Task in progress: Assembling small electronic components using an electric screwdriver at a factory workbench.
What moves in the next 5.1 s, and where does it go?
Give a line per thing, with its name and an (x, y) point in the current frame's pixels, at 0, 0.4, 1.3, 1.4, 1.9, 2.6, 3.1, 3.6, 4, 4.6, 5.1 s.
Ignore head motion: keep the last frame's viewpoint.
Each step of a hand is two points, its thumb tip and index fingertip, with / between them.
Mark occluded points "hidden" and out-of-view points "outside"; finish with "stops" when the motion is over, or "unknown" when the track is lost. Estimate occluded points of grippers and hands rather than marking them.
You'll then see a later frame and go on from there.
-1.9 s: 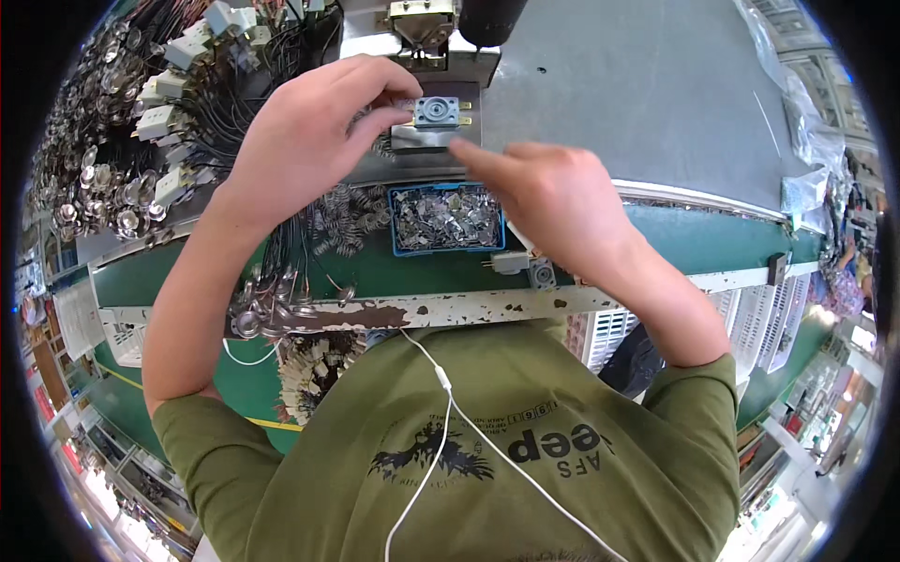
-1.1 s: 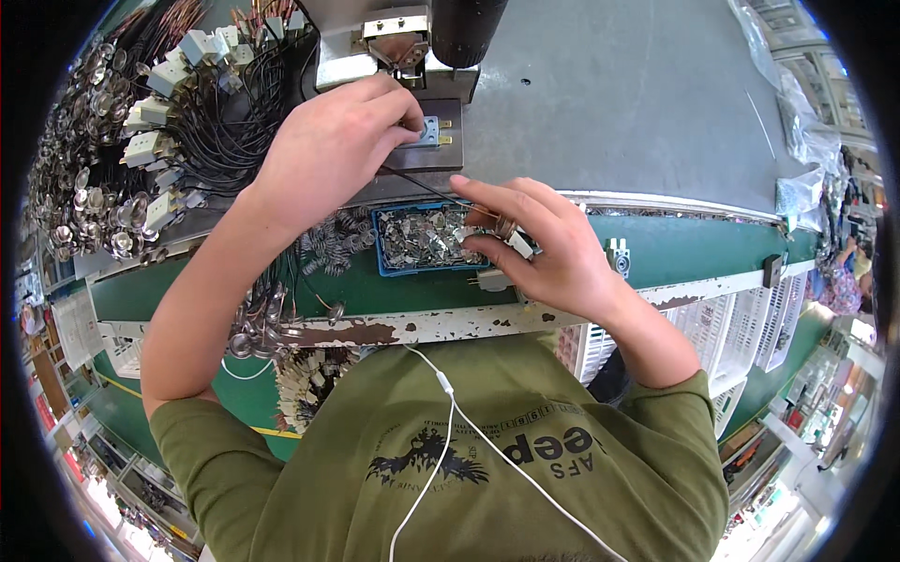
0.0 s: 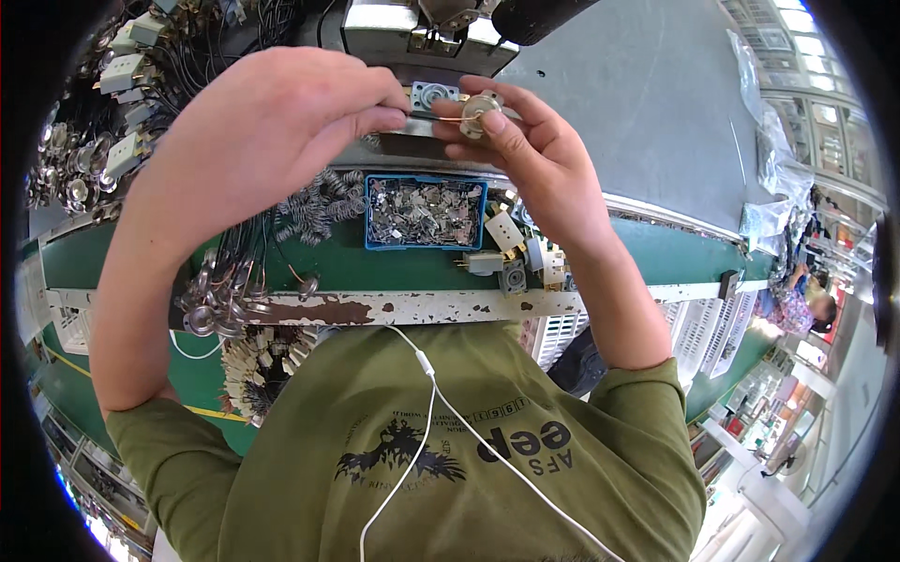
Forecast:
black electric screwdriver: (537, 17) (537, 17) (537, 17) (537, 17) (537, 17) (537, 17) (676, 16) outside outside (666, 9) (542, 27)
metal disc with black-sleeved capillary tube: (481, 115) (478, 124) (453, 149) (453, 154) (434, 162) (430, 103) stops
left hand: (374, 128)/(385, 106) (363, 146)/(367, 129) (380, 148)/(377, 138) (382, 159)/(377, 145) (399, 183)/(378, 153) (409, 118)/(427, 90) (417, 115)/(435, 83) (417, 123)/(429, 89) (419, 122)/(430, 88) (418, 114)/(431, 83) (413, 112)/(428, 80)
right hand: (485, 114)/(459, 83) (484, 145)/(470, 94) (454, 135)/(433, 131) (449, 166)/(432, 138) (445, 180)/(425, 140) (735, 54)/(741, 5) (757, 4)/outside unknown

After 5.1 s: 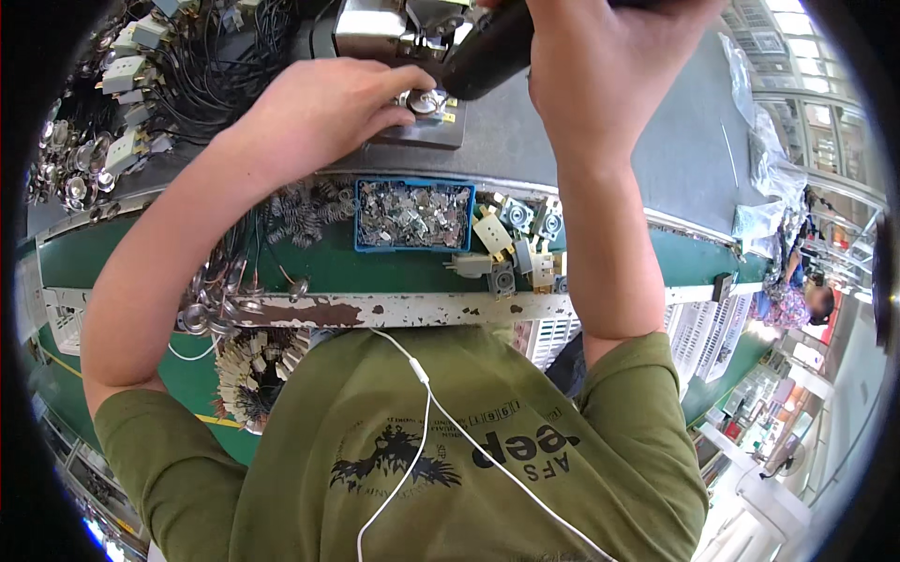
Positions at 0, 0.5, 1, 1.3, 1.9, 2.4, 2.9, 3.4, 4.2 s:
black electric screwdriver: (527, 28) (494, 39) (471, 75) (567, 74) outside outside outside outside outside
left hand: (403, 114)/(418, 82) (402, 115)/(419, 82) (392, 113)/(410, 82) (394, 144)/(411, 125) (406, 220)/(415, 204) (407, 230)/(403, 214) (405, 233)/(395, 215) (394, 120)/(384, 107) (378, 123)/(381, 111)
right hand: outside outside outside (632, 2)/outside unknown

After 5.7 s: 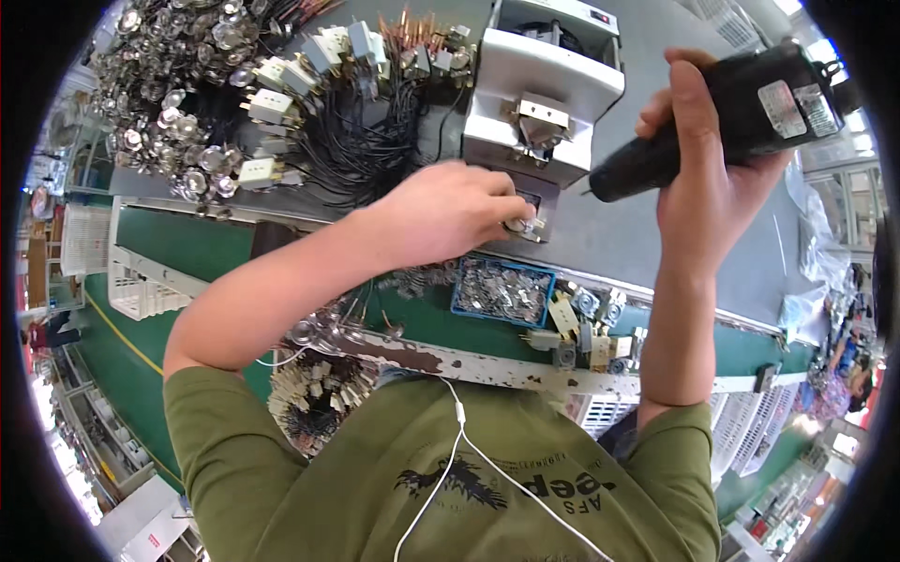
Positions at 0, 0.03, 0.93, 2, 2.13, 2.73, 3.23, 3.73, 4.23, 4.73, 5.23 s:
black electric screwdriver: (724, 118) (723, 118) (620, 142) stops
grey thermostat body with brass tabs: (525, 222) (524, 224) (264, 141) stops
grey thermostat body with brass tabs: (637, 347) (637, 347) hidden (654, 330) (660, 320) (521, 194) stops
left hand: (500, 233)/(526, 213) (494, 239)/(521, 220) (429, 209)/(441, 188) (433, 180)/(448, 169) (418, 169)/(431, 157) (428, 154)/(440, 133) (403, 179)/(412, 160) (384, 193)/(391, 174) (423, 170)/(430, 155) (505, 196)/(510, 183) (506, 196)/(509, 184)
right hand: (684, 66)/(697, 58) (687, 71)/(702, 61) (664, 251)/(724, 213) (645, 348)/(657, 309) (653, 339)/(675, 296) (538, 214)/(528, 192) (387, 283)/(388, 259) (420, 239)/(411, 234) (523, 280)/(512, 234) (522, 286)/(512, 245) (537, 304)/(528, 276)

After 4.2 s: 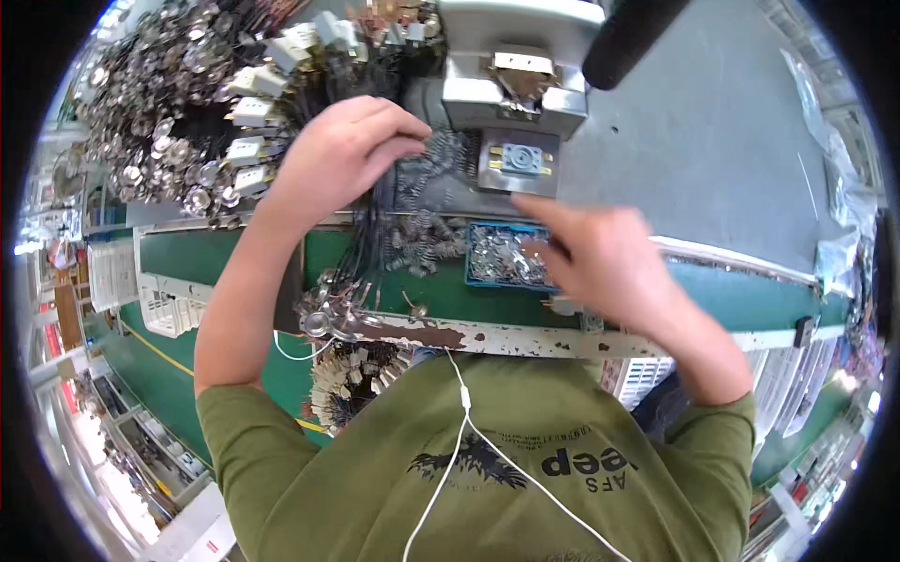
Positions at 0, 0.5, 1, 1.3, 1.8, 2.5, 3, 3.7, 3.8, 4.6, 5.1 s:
black electric screwdriver: (630, 37) (630, 37) (630, 37) (630, 37) (630, 37) (630, 37) (630, 37) (630, 37) (630, 37) (630, 37) (699, 53)
metal disc with black-sleeved capillary tube: hidden hidden hidden (576, 233) (564, 198) (573, 165) (528, 204) (529, 203) (525, 209) (520, 154) (522, 154)
left hand: (412, 146)/(417, 130) (504, 160)/(506, 145) (505, 159)/(506, 147) (507, 185)/(513, 163) (462, 183)/(465, 170) (486, 190)/(486, 180) (495, 216)/(483, 196) (494, 227)/(480, 198) (493, 229)/(478, 202) (499, 170)/(515, 144) (496, 168)/(523, 138)
right hand: (534, 245)/(516, 198) (536, 252)/(520, 210) (554, 269)/(538, 241) (572, 247)/(568, 223) (567, 194)/(535, 172) (580, 163)/(556, 137) (530, 224)/(513, 183) (532, 224)/(520, 185) (530, 228)/(519, 187) (709, 118)/(721, 56) outside

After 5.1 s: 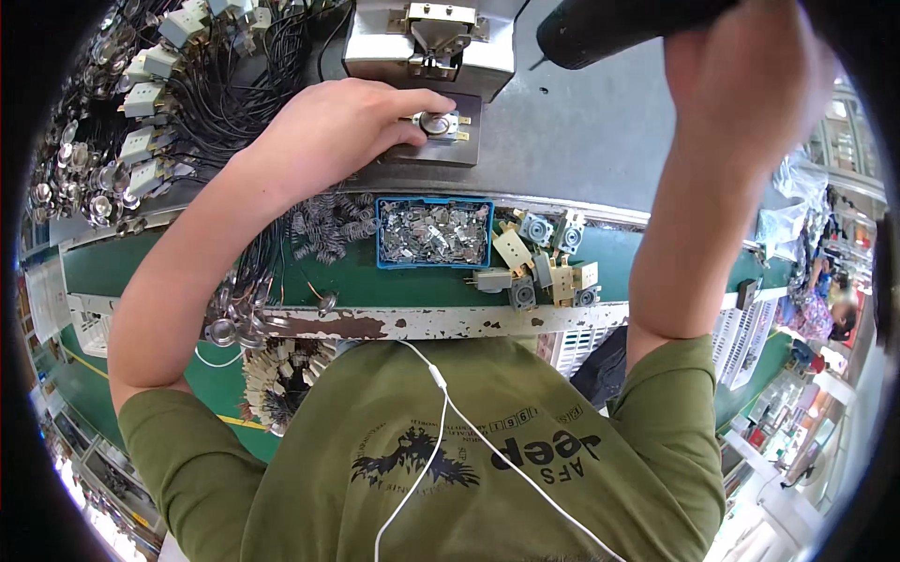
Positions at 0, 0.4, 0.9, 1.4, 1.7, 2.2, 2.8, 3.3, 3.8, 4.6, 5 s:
black electric screwdriver: (647, 20) outside outside outside (649, 15) (619, 19) (594, 17) (478, 88) (542, 82) outside outside
left hand: (407, 138)/(438, 104) (417, 141)/(429, 108) (417, 144)/(437, 111) (413, 142)/(430, 111) (415, 139)/(428, 106) (417, 137)/(431, 103) (415, 137)/(433, 104) (410, 133)/(433, 100) (426, 241)/(423, 237) (447, 246)/(455, 237) (454, 245)/(460, 233)

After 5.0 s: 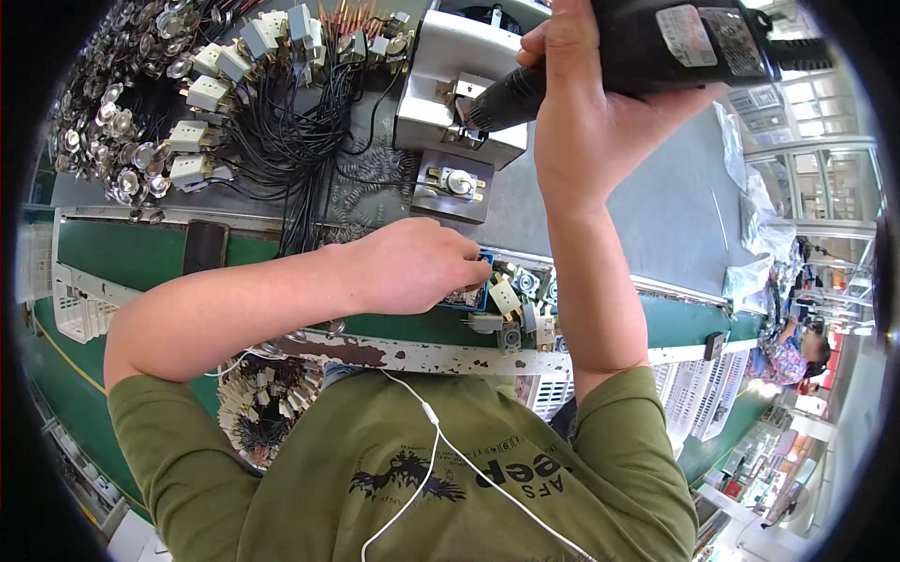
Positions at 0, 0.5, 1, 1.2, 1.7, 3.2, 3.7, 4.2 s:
black electric screwdriver: (626, 53) (560, 49) (619, 127) (579, 116) (515, 90) (649, 85) hidden hidden
grey thermostat body with brass tabs: (457, 184) (457, 184) (457, 184) (457, 184) (457, 184) (460, 212) hidden hidden
metal disc with black-sleeved capillary tube: (458, 181) (458, 181) (458, 181) (458, 181) (458, 181) (455, 209) hidden hidden
left hand: (458, 289)/(463, 279) (442, 261)/(456, 255) (433, 196)/(427, 182) (427, 190)/(425, 182) (428, 193)/(420, 181) (428, 218)/(456, 199) (275, 23)/outside unknown
right hand: (550, 2)/(588, 1) outside (552, 36)/(670, 14) (501, 57)/(631, 30) (455, 29)/outside (599, 54)/(671, 42) (683, 257)/(762, 251) (582, 329)/(579, 297)

